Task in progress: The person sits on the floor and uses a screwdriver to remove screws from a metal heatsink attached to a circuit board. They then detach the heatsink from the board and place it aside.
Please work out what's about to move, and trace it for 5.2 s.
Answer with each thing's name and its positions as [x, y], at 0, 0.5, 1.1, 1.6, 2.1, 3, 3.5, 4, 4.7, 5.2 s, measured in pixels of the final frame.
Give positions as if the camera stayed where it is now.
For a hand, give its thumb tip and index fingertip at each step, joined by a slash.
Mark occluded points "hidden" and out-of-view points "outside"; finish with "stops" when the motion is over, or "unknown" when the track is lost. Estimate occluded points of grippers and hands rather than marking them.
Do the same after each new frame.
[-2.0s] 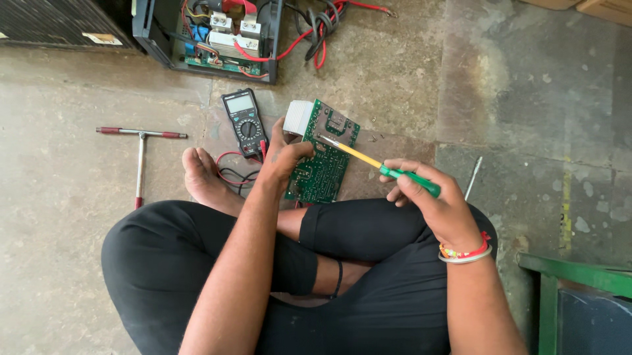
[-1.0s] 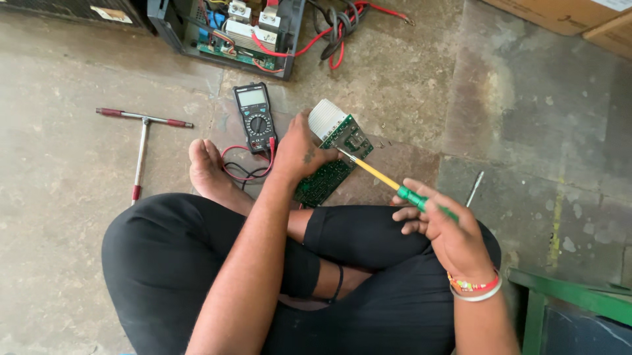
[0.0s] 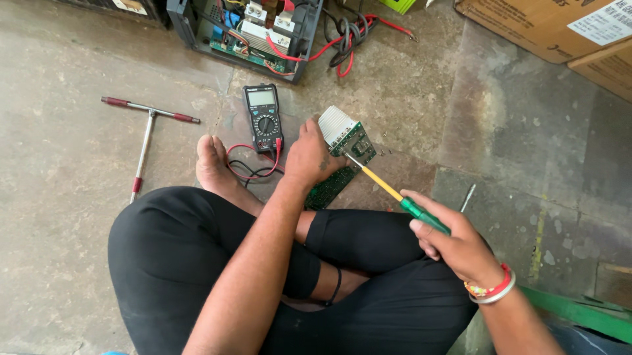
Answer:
green-handled yellow screwdriver: [399, 197] [401, 195] [399, 200] [399, 197] [403, 193] [399, 184] [404, 184] [405, 181] [396, 167] [378, 157]
green circuit board: [339, 169] [340, 169] [340, 170] [340, 169] [344, 168] [346, 162] [351, 160] [352, 160] [352, 160] [349, 166]
right hand: [416, 223]/[405, 196] [427, 205]/[402, 195] [414, 217]/[399, 198] [408, 215]/[401, 187] [406, 203]/[410, 182] [399, 190]/[408, 192] [396, 182]/[406, 180] [394, 179]/[405, 172] [374, 164]/[383, 165] [355, 160]/[365, 157]

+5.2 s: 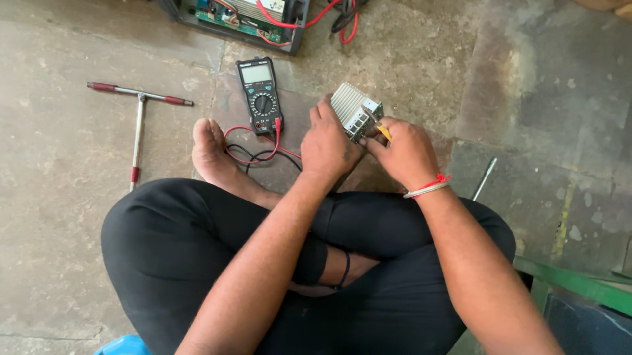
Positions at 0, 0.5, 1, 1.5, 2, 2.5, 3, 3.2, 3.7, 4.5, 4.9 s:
green-handled yellow screwdriver: [389, 137] [386, 145] [394, 138] [411, 127] [468, 103] [425, 88] [411, 164] [412, 173] [410, 171] [428, 159] [428, 159]
finned metal heatsink: [353, 106] [353, 105] [352, 106] [346, 106] [340, 105] [334, 102] stops
left hand: [361, 141]/[326, 95] [359, 141]/[324, 95] [359, 143]/[326, 95] [365, 136]/[324, 96] [362, 131]/[319, 88] [359, 123]/[312, 90] [364, 125]/[311, 94] stops
right hand: [364, 141]/[374, 137] [365, 141]/[375, 142] [370, 143]/[375, 137] [399, 142]/[407, 135] [467, 79]/[454, 74] [423, 108]/[415, 86] [413, 181]/[410, 156] [412, 188]/[412, 162] [410, 185]/[411, 158] [423, 175]/[413, 148] [433, 164]/[430, 140]

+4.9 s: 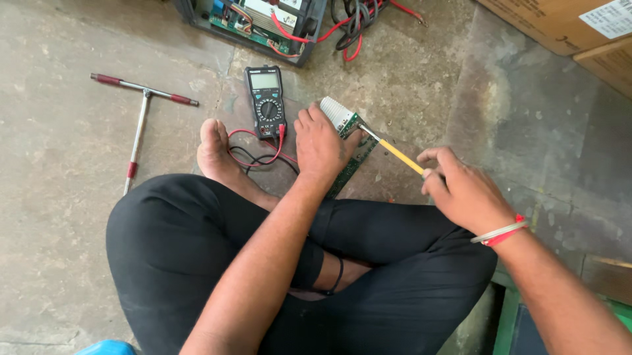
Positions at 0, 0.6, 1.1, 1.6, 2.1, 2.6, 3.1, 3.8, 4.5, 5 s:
green-handled yellow screwdriver: [422, 172] [424, 161] [424, 154] [408, 148] [404, 150] [409, 153] [409, 141] [382, 130] stops
green circuit board: [352, 160] [349, 153] [352, 147] [354, 143] [354, 141] [354, 141] [354, 137] [335, 156] [343, 159] [344, 159]
finned metal heatsink: [337, 113] [336, 111] [343, 114] [344, 112] [346, 111] [343, 112] [343, 112] [337, 116] [327, 95] [318, 81]
left hand: [360, 134]/[316, 107] [360, 131]/[313, 101] [359, 136]/[320, 95] [360, 134]/[322, 93] [360, 133]/[322, 91] [359, 132]/[320, 93] [360, 132]/[321, 93] [338, 107]/[323, 99] [319, 95]/[304, 78] [296, 82]/[311, 87]
right hand: [427, 176]/[424, 155] [411, 162]/[425, 163] [411, 153]/[424, 148] [400, 150]/[412, 149] [395, 149]/[406, 148] [391, 151]/[405, 144] [387, 141]/[398, 131] [359, 139]/[363, 120] [373, 135]/[361, 121] [378, 141]/[365, 123]

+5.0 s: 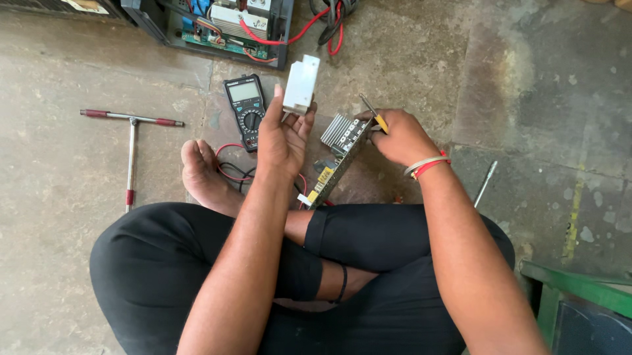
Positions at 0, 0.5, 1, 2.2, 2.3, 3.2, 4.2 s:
green-handled yellow screwdriver: [384, 126] [402, 111] [435, 105] [391, 115] [386, 118] [415, 106] [404, 123]
finned metal heatsink: [300, 85] [302, 83] [307, 87] [328, 103] [343, 113] [349, 110] [365, 134]
left hand: [275, 91]/[296, 91] [280, 90]/[305, 91] [283, 91]/[310, 95] [309, 102]/[338, 107] [316, 107]/[345, 112] [343, 111]/[340, 98] [370, 139]/[346, 119]
right hand: [376, 136]/[361, 119] [374, 106]/[374, 94] [388, 99]/[383, 100] [349, 127]/[367, 79] [340, 132]/[359, 83] [374, 108]/[373, 109] [370, 103]/[381, 100]

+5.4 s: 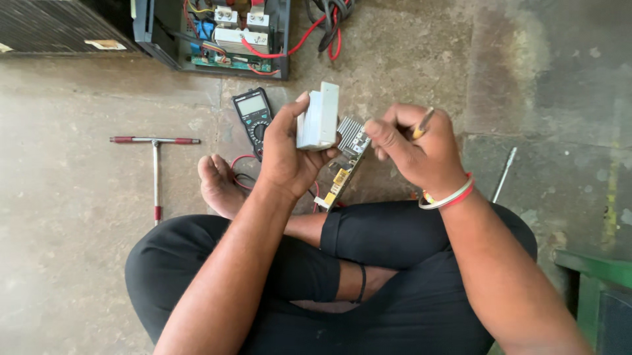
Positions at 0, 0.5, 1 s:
finned metal heatsink: [318, 117] [348, 146] [357, 145]
left hand: [303, 97]/[327, 100] [337, 117]/[363, 125] [334, 109]/[370, 130]
right hand: [364, 129]/[373, 134] [377, 116]/[375, 117] [362, 138]/[365, 107]

